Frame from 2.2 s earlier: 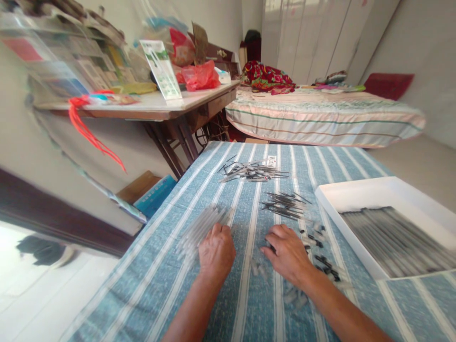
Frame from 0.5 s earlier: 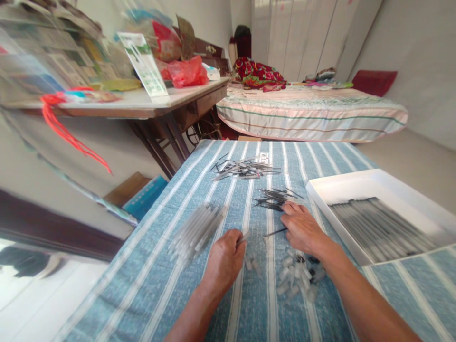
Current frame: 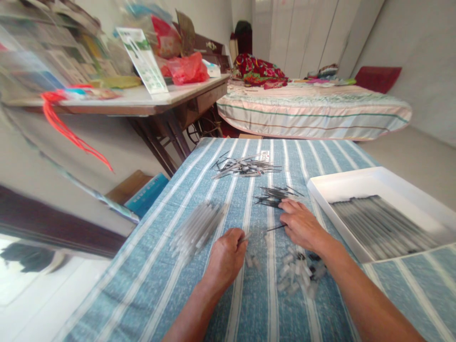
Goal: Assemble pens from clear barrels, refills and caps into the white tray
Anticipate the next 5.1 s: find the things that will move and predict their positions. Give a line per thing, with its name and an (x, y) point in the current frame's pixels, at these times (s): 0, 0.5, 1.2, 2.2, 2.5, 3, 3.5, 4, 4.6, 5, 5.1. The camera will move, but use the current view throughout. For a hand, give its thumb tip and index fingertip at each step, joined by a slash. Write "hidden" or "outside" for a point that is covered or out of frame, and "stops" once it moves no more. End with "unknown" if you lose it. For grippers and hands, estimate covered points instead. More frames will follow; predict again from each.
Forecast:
clear pen barrel: (247, 237) (248, 239) (252, 240) (237, 236) (239, 238) (243, 238) (258, 244) (259, 246) (260, 250) stops
black ink refill: (278, 227) (270, 227) (264, 232) hidden hidden hidden hidden hidden hidden hidden hidden
small black end plug: hidden hidden hidden hidden hidden (295, 233) (270, 237) (269, 241) (268, 244) stops
left hand: (243, 241)/(244, 247) (244, 243)/(246, 248) (249, 247)/(252, 251) (242, 232)/(242, 220) (244, 236)/(248, 220) (248, 237)/(250, 224) (259, 252)/(266, 236) (261, 257)/(269, 244) (263, 259)/(269, 252) stops
right hand: (288, 226)/(285, 228) (281, 223)/(279, 226) (276, 223)/(272, 227) (276, 226)/(277, 230) (282, 230)/(284, 236) (301, 239)/(299, 241) (278, 240)/(279, 248) (277, 242)/(274, 250) (273, 245)/(273, 252) (275, 246)/(272, 254) (273, 248)/(269, 253)

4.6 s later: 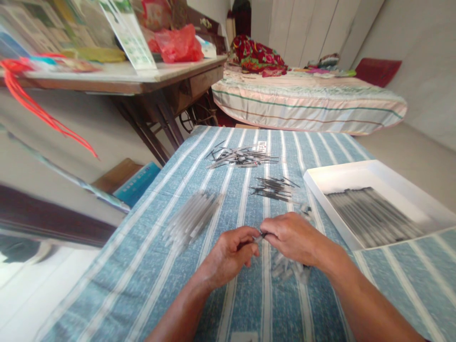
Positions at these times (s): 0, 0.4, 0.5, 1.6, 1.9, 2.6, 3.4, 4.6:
clear pen barrel: (255, 239) (254, 240) (254, 240) (252, 239) (251, 239) (250, 237) (249, 237) (243, 231)
small black end plug: (263, 234) (262, 234) (261, 234) (257, 233) (257, 233) (253, 231) (251, 234) (245, 209)
left hand: (257, 249)/(264, 242) (257, 249)/(262, 242) (257, 249)/(263, 243) (256, 249)/(258, 245) (257, 249)/(260, 245) (258, 248)/(258, 241) (256, 248)/(259, 237) (250, 232)/(245, 236)
right hand: (268, 235)/(268, 242) (270, 235)/(267, 244) (268, 238)/(263, 242) (259, 236)/(267, 245) (257, 237)/(265, 243) (255, 230)/(272, 245) (255, 235)/(270, 244) (283, 226)/(288, 229)

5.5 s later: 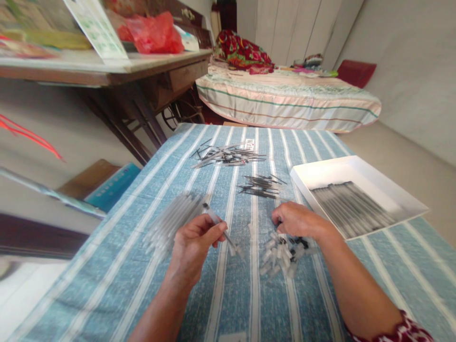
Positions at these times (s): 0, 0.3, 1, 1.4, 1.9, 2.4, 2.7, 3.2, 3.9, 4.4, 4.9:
clear pen barrel: (220, 226) (220, 228) (212, 222) (203, 222) (201, 223) (222, 245) (223, 249) (225, 247) (203, 222) (210, 224) (208, 222)
small black end plug: (206, 205) (201, 207) (186, 209) (171, 214) (167, 217) (219, 209) (223, 213) (224, 212) (175, 208) (173, 219) (167, 221)
clear pen cap: hidden hidden (254, 227) (245, 225) (245, 227) (241, 232) (239, 237) (249, 225) (241, 237) (241, 231) (243, 224)
small black end plug: hidden hidden hidden (241, 224) (241, 226) (235, 232) (234, 239) (237, 236) (241, 228) stops
left hand: (226, 225)/(224, 227) (226, 223)/(223, 226) (216, 220)/(213, 221) (205, 218)/(201, 219) (202, 219)/(199, 218) (230, 236)/(230, 237) (233, 238)/(233, 246) (236, 236)/(233, 249) (206, 218)/(205, 219) (209, 220)/(206, 221) (204, 219)/(201, 220)
right hand: (282, 232)/(278, 232) (275, 239)/(273, 237) (257, 223)/(257, 223) (249, 224)/(251, 221) (248, 233)/(252, 227) (243, 240)/(246, 232) (240, 243)/(244, 237) (250, 227)/(254, 221) (246, 241)/(248, 234) (242, 236)/(246, 230) (245, 227)/(250, 223)

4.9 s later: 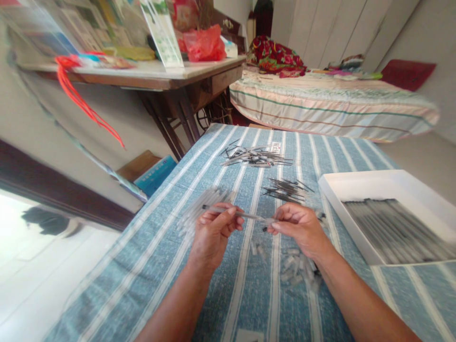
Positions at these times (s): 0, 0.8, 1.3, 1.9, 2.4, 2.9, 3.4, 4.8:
clear pen barrel: (238, 214) (241, 217) (242, 218) (251, 216) (363, 199) (412, 215) (418, 221) hidden
small black end plug: (204, 207) (209, 209) (210, 211) (220, 209) (330, 180) (379, 190) hidden hidden
left hand: (236, 210)/(232, 211) (241, 212)/(238, 213) (242, 214)/(237, 217) (253, 215)/(249, 217) (265, 223)/(263, 219) (266, 223)/(262, 217) (261, 223)/(257, 219) (260, 227)/(259, 227)
right hand: (273, 225)/(277, 222) (269, 227)/(272, 222) (265, 229)/(267, 226) (266, 227)/(266, 229) (372, 209)/(365, 209) (420, 220)/(415, 223) (424, 227)/(421, 228) (297, 201)/(293, 204)

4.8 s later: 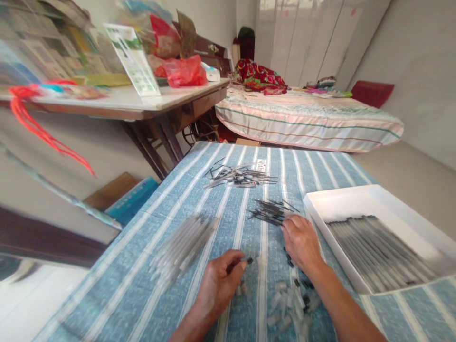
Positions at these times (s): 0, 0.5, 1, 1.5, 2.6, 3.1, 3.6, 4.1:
clear pen barrel: hidden hidden hidden hidden (231, 242) (235, 244) (236, 247) (247, 259)
black ink refill: hidden hidden hidden hidden (260, 236) (258, 239) (256, 241) (258, 253)
left hand: (246, 263)/(247, 262) (242, 261)/(244, 260) (209, 247)/(210, 243) (210, 247)/(208, 249) (223, 252)/(227, 256) (229, 253)/(232, 258) (229, 255)/(232, 262) (241, 267)/(246, 270)
right hand: (286, 226)/(282, 229) (283, 232)/(282, 235) (281, 234)/(279, 236) (281, 234)/(278, 236) (278, 238)/(274, 244) (276, 240)/(273, 246) (277, 240)/(272, 246) (269, 253)/(264, 260)

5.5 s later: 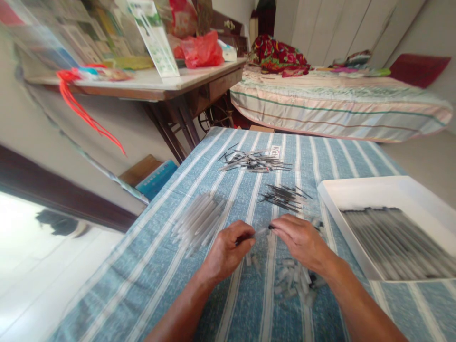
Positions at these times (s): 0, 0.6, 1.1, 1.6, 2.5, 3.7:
small black end plug: (271, 227) (269, 232) (268, 235) (267, 237) (267, 236) (269, 241)
clear pen barrel: (259, 233) (259, 236) (259, 239) (259, 241) (258, 242) (261, 244)
left hand: (252, 240)/(255, 241) (253, 241)/(257, 245) (253, 244)/(256, 249) (251, 248)/(254, 253) (252, 250)/(254, 252) (254, 251)/(257, 253)
right hand: (276, 229)/(271, 233) (275, 233)/(273, 241) (275, 236)/(275, 245) (271, 239)/(275, 251) (268, 241)/(270, 243) (266, 236)/(279, 252)

